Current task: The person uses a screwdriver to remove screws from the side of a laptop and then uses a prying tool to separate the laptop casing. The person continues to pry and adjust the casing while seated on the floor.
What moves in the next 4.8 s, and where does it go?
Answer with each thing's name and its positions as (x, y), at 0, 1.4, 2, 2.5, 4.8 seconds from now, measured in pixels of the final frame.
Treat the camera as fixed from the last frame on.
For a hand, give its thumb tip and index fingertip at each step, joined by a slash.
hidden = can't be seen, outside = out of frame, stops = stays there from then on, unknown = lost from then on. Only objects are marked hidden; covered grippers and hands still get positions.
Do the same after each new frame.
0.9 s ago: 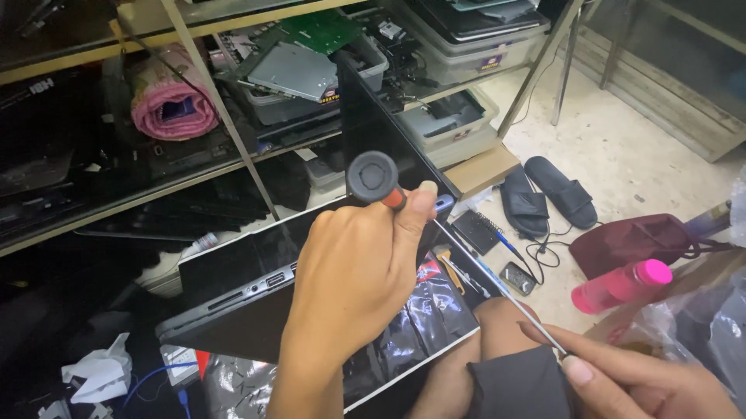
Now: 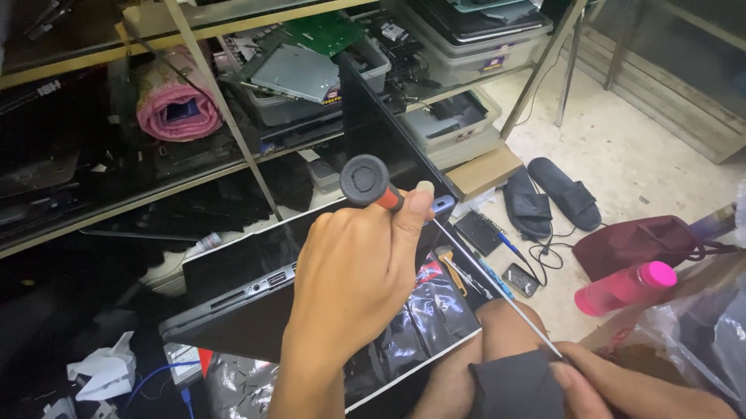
red and black screwdriver: (387, 197) (381, 191) (371, 213) (302, 358) hidden
long screwdriver with black handle: (548, 343) (561, 332) (565, 336) (525, 352) hidden
left hand: (419, 197)/(409, 244) (419, 197)/(416, 234) (422, 201)/(414, 208) (387, 313)/(411, 313) outside
right hand: (562, 377)/(545, 352) (562, 367)/(567, 373) (575, 359)/(579, 339) (562, 344)/(561, 345) (433, 303)/(436, 316)

